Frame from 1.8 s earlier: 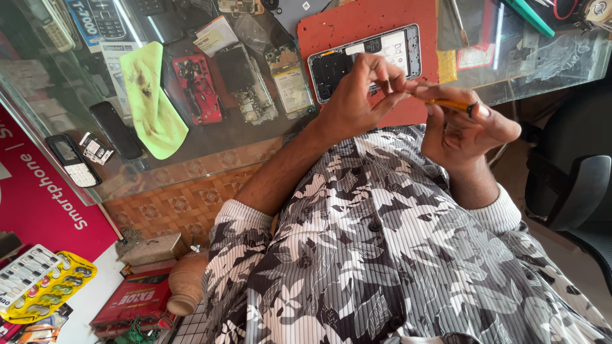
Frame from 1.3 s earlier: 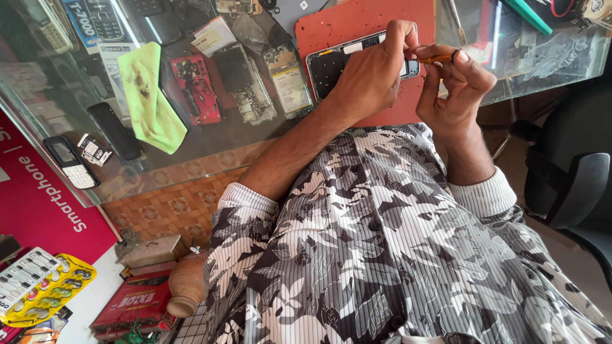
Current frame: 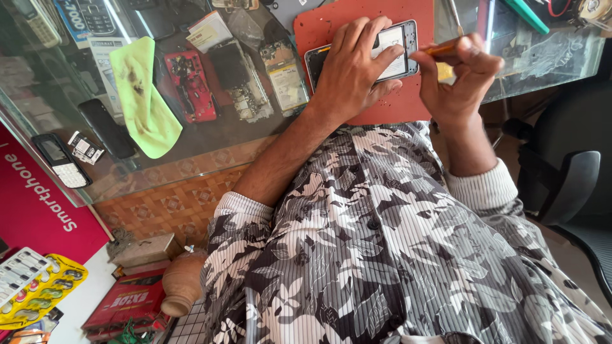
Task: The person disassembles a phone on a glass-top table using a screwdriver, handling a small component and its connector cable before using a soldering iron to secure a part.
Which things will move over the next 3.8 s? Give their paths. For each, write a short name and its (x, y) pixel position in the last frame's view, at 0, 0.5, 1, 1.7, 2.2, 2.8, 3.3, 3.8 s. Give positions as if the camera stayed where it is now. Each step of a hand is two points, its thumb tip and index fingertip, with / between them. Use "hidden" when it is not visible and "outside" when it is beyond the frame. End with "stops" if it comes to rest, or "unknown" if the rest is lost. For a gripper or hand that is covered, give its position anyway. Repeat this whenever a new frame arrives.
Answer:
orange precision screwdriver: (440, 49) (440, 49) (435, 50) (433, 57) (486, 54) (496, 74) (467, 103) (455, 94)
right hand: (413, 52)/(464, 40) (421, 52)/(462, 42) (418, 53)/(468, 44) (425, 56)/(469, 43) (463, 50)/(519, 57) (472, 72)/(530, 78) (439, 103)/(500, 117) (436, 89)/(476, 99)

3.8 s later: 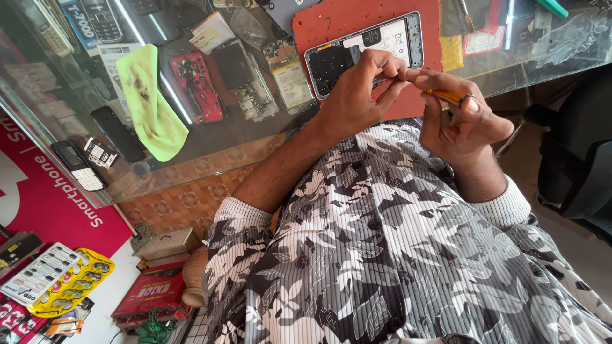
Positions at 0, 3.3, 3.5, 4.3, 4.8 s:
orange precision screwdriver: (446, 96) (440, 45) (443, 42) (433, 40) (463, 52)
right hand: (428, 90)/(465, 102) (415, 39)/(456, 37) (427, 44)/(458, 40) (431, 45)/(458, 40) (438, 53)/(496, 55)

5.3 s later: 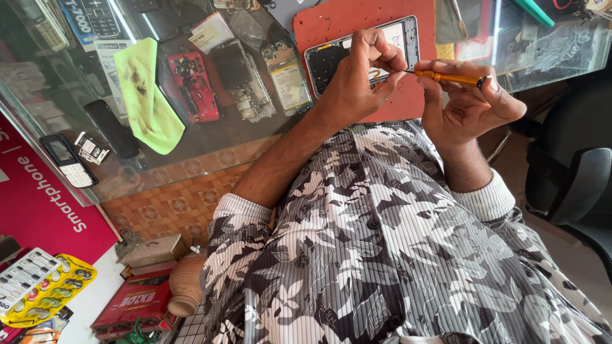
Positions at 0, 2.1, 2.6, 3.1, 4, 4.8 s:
orange precision screwdriver: (449, 77) (436, 67) (440, 64) (439, 67) (450, 65) (440, 27)
right hand: (423, 76)/(481, 85) (415, 78)/(458, 68) (422, 66)/(467, 62) (425, 65)/(457, 59) (426, 68)/(492, 67) (431, 35)/(465, 20)

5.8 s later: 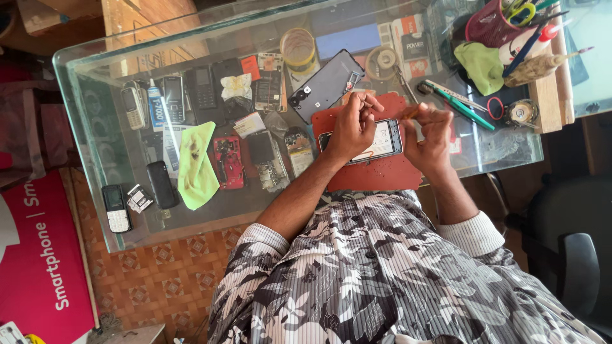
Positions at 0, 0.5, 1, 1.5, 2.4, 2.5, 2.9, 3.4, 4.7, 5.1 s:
orange precision screwdriver: (411, 114) (391, 117) (394, 121) (390, 124) (437, 125) (440, 126) (436, 130) (412, 142) (395, 129) (394, 129)
left hand: (369, 114)/(371, 102) (373, 124)/(371, 118) (330, 105)/(331, 117) (334, 100)/(331, 95) (334, 100)/(330, 98) (336, 100)/(332, 99) (335, 101)/(329, 100) (376, 149)/(362, 132) (370, 137)/(374, 118) (363, 130)/(362, 114)
right hand: (401, 123)/(422, 114) (383, 125)/(406, 117) (378, 125)/(404, 117) (385, 126)/(398, 118) (421, 128)/(454, 123) (424, 129)/(457, 124) (421, 134)/(455, 125) (401, 145)/(437, 138) (396, 134)/(404, 126) (390, 136)/(408, 127)

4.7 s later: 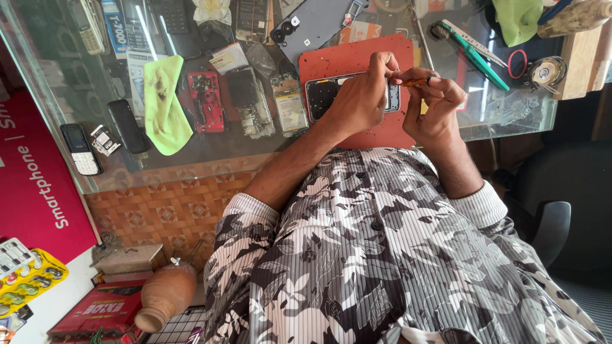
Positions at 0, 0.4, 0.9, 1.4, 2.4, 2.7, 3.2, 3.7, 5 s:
orange precision screwdriver: (415, 83) (412, 81) (414, 91) (411, 86) (405, 85) (402, 84) (421, 83) (425, 87) (408, 88)
left hand: (380, 87)/(389, 64) (374, 78)/(375, 59) (336, 31)/(332, 23) (349, 23)/(336, 22) (329, 49)/(320, 42) (326, 52)/(317, 45) (346, 66)/(340, 56) (344, 78)/(332, 69) (390, 96)/(381, 71)
right hand: (413, 87)/(429, 83) (405, 88)/(430, 81) (400, 88)/(432, 86) (392, 83)/(430, 78) (398, 84)/(420, 84) (400, 85)/(410, 86) (410, 88)/(443, 81) (414, 92)/(448, 84) (407, 92)/(425, 90)

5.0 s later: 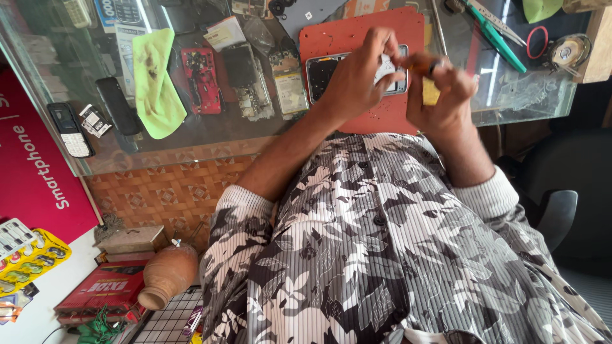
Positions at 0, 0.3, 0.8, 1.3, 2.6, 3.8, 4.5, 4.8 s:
orange precision screwdriver: (419, 66) (423, 43) (423, 43) (420, 42) (413, 44) (425, 38) (418, 43) (380, 69)
left hand: (398, 74)/(388, 46) (382, 54)/(400, 23) (384, 55)/(399, 21) (383, 55)/(396, 22) (338, 3)/outside (308, 62)/(292, 57) (310, 89)/(289, 84) (320, 103)/(297, 101)
right hand: (418, 70)/(438, 68) (426, 47)/(444, 39) (427, 45)/(444, 41) (423, 44)/(440, 37) (401, 46)/(438, 38) (403, 34)/(442, 23) (408, 35)/(432, 25) (369, 73)/(407, 57)

